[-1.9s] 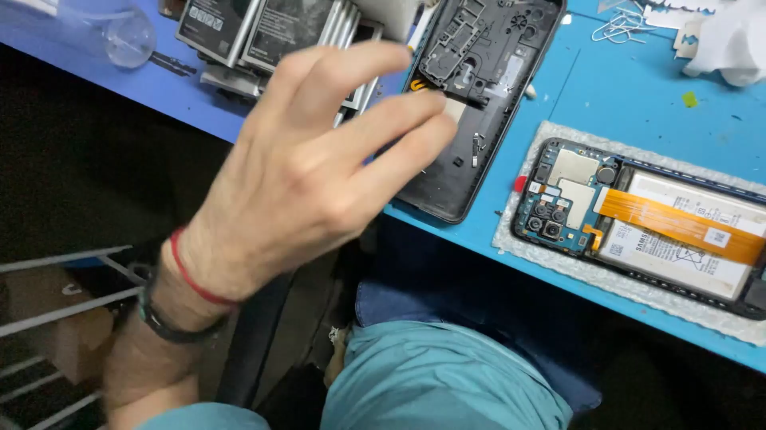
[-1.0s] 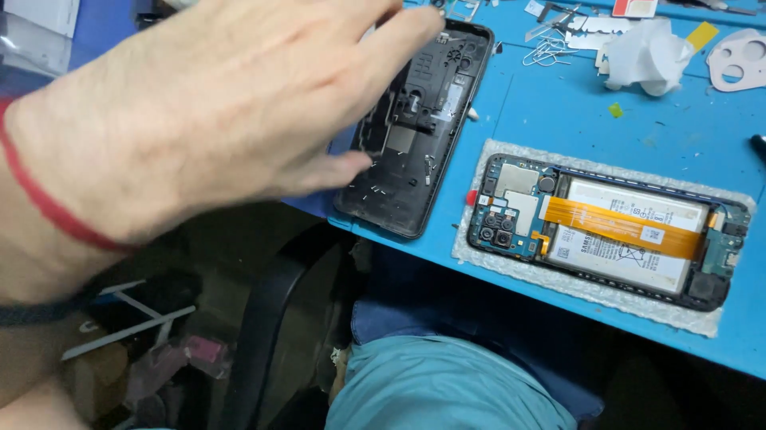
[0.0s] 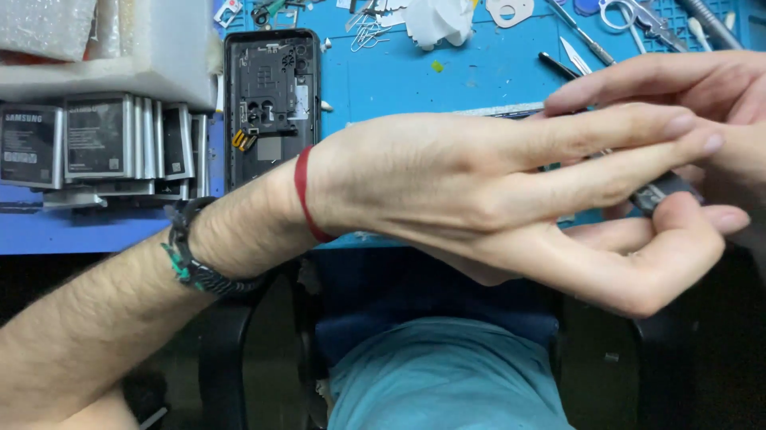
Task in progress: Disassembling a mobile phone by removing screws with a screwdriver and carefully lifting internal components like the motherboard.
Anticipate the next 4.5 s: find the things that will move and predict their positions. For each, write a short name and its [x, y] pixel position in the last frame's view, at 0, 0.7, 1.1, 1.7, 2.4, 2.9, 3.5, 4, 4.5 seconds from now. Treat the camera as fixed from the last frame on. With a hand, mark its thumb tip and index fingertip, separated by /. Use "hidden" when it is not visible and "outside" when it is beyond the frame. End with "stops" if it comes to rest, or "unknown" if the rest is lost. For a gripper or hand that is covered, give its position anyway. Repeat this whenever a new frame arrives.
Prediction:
black plastic phone speaker cover: [658, 191] [604, 136] [563, 132] [506, 140] [382, 57] [380, 35] outside outside [371, 30]
green and white toothbrush: [664, 184] [664, 184] [664, 184] [664, 184] [664, 184] [653, 181] [711, 53] [436, 15] outside
left hand: [550, 201]/[647, 209] [501, 167]/[522, 88] [503, 181]/[493, 133] [459, 163]/[419, 90] [369, 79]/[386, 68] [383, 30]/[347, 14] outside outside/[400, 13] [386, 0]/[361, 43]

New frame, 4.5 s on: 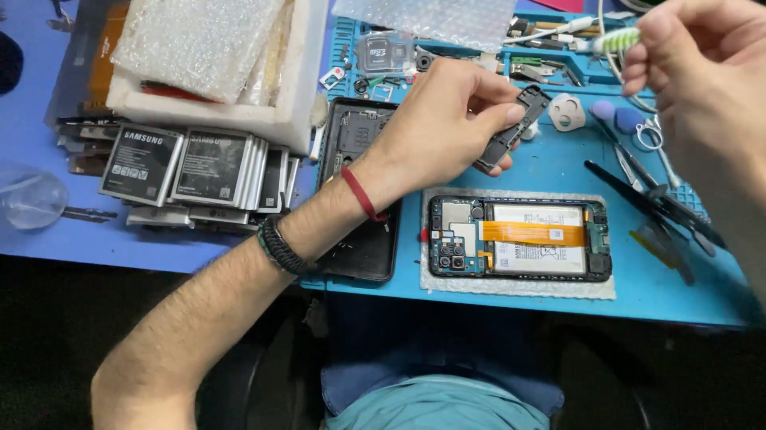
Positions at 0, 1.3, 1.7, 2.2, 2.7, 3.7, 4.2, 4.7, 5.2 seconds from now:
black plastic phone speaker cover: [512, 127] [523, 134] [520, 136] [512, 138] [515, 143] [500, 102] [533, 61] [517, 57] [511, 68]
green and white toothbrush: [625, 39] [610, 61] [572, 82] [576, 112] [541, 150] [541, 135] [525, 126] [557, 83] [578, 69]
left hand: [521, 106]/[497, 134] [531, 115]/[537, 134] [527, 120]/[538, 134] [521, 118]/[534, 125] [523, 123]/[538, 150] [527, 83]/[532, 54] [536, 60]/[527, 95] [526, 59]/[503, 82] [521, 72]/[496, 93]
right hand: [614, 39]/[606, 49] [616, 49]/[609, 55] [589, 61]/[584, 71] [596, 98]/[586, 94] [566, 110]/[565, 117] [547, 120]/[541, 118] [540, 102]/[538, 109] [577, 67]/[567, 67] [590, 65]/[582, 62]

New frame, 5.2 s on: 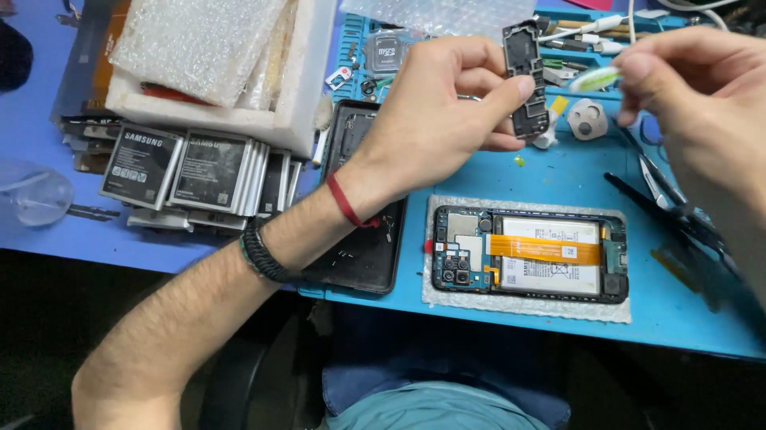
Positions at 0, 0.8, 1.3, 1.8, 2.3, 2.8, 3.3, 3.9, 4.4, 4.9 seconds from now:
black plastic phone speaker cover: [525, 79] [534, 95] [544, 102] [543, 113] [544, 128] [529, 118] [533, 122] [533, 137] [539, 147] [527, 119]
green and white toothbrush: [602, 78] [590, 97] [557, 128] [553, 140] [593, 123] [617, 85] [590, 117] [636, 69] [630, 68] [585, 108]
left hand: [536, 83]/[508, 105] [545, 99]/[521, 122] [547, 105]/[522, 133] [542, 117]/[517, 137] [545, 126]/[504, 154] [541, 112]/[497, 143] [541, 115]/[551, 126] [540, 122]/[529, 149] [542, 133]/[515, 150] [522, 107]/[566, 88]
right hand: [616, 73]/[607, 68] [604, 83]/[603, 84] [582, 96]/[581, 105] [591, 99]/[584, 106] [618, 89]/[612, 98] [625, 67]/[623, 77] [610, 91]/[601, 98] [646, 53]/[638, 67] [646, 54]/[634, 67] [587, 107]/[588, 67]

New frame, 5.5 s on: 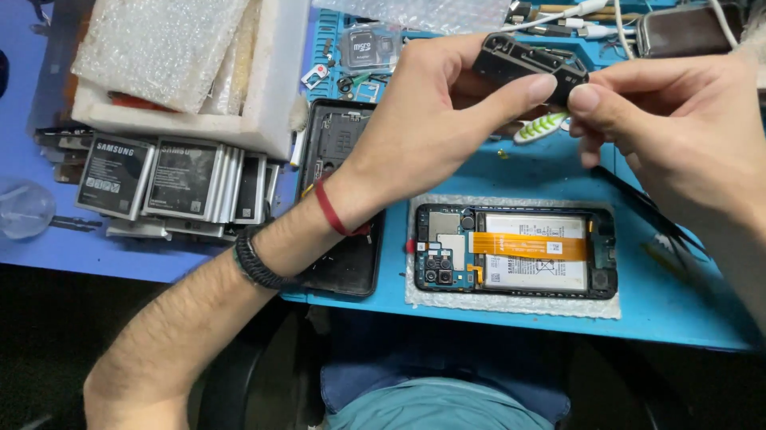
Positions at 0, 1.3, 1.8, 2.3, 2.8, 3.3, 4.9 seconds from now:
black plastic phone speaker cover: [533, 69] [496, 88] [496, 101] [494, 116] [515, 91] [522, 112] [531, 136]
green and white toothbrush: [549, 124] [617, 68] [630, 56] [623, 42] [530, 135] [592, 91] [583, 93]
left hand: [546, 88]/[550, 87] [516, 99]/[511, 104] [516, 110]/[516, 112] [509, 126]/[512, 115] [515, 113]/[508, 21] [521, 117]/[553, 110] [535, 158]/[552, 148]
right hand: [568, 95]/[569, 105] [642, 46]/[624, 66] [646, 46]/[628, 58] [649, 33]/[633, 45] [566, 109]/[559, 111] [632, 55]/[618, 70] [612, 55]/[599, 72]

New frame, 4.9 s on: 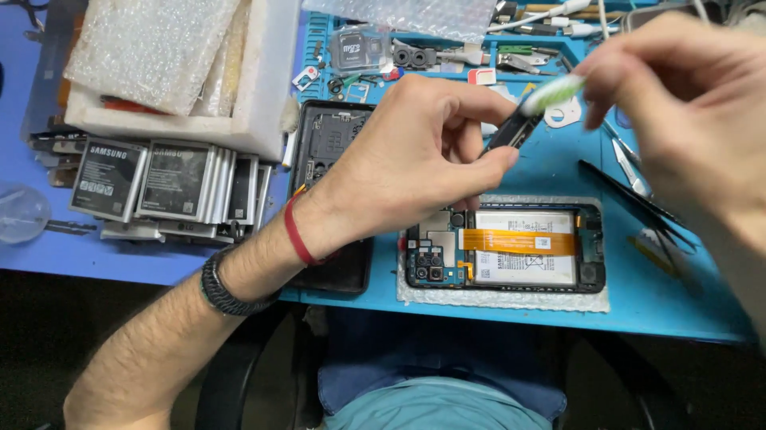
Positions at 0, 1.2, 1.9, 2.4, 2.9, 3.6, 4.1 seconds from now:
black plastic phone speaker cover: [511, 134] [431, 157] [609, 236] [634, 260] [601, 249] hidden hidden
green and white toothbrush: [559, 91] [676, 142] [687, 181] stops
left hand: [515, 155]/[531, 145] [452, 169]/[432, 138] [562, 239]/[526, 196] [567, 295]/[548, 222] [547, 214]/[557, 213] [617, 230]/[598, 232] [647, 213]/[607, 222]
right hand: [591, 54]/[579, 70] [707, 144]/[698, 136] [656, 262]/[609, 237] [623, 279]/[632, 204] [597, 264]/[601, 197] [595, 236]/[599, 201] [609, 257]/[622, 193]

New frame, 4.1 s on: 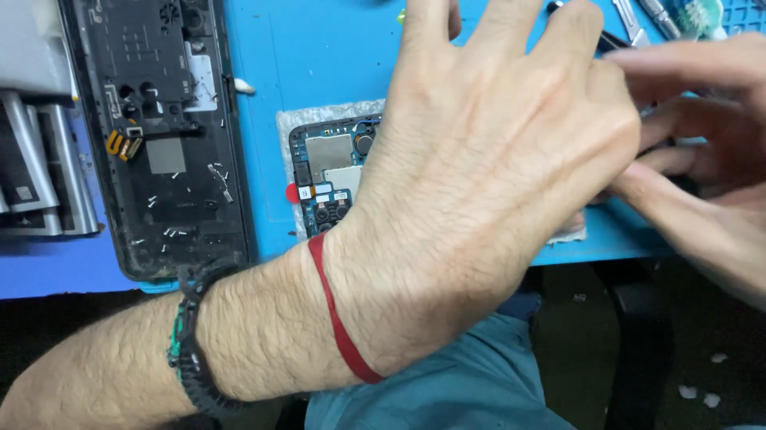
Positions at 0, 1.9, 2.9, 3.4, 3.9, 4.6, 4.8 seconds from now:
left hand: [658, 91]/[585, 116] [568, 158]/[545, 138] [6, 143]/[48, 184] outside [606, 64]/[632, 92] [722, 82]/[662, 107] [717, 82]/[656, 119]

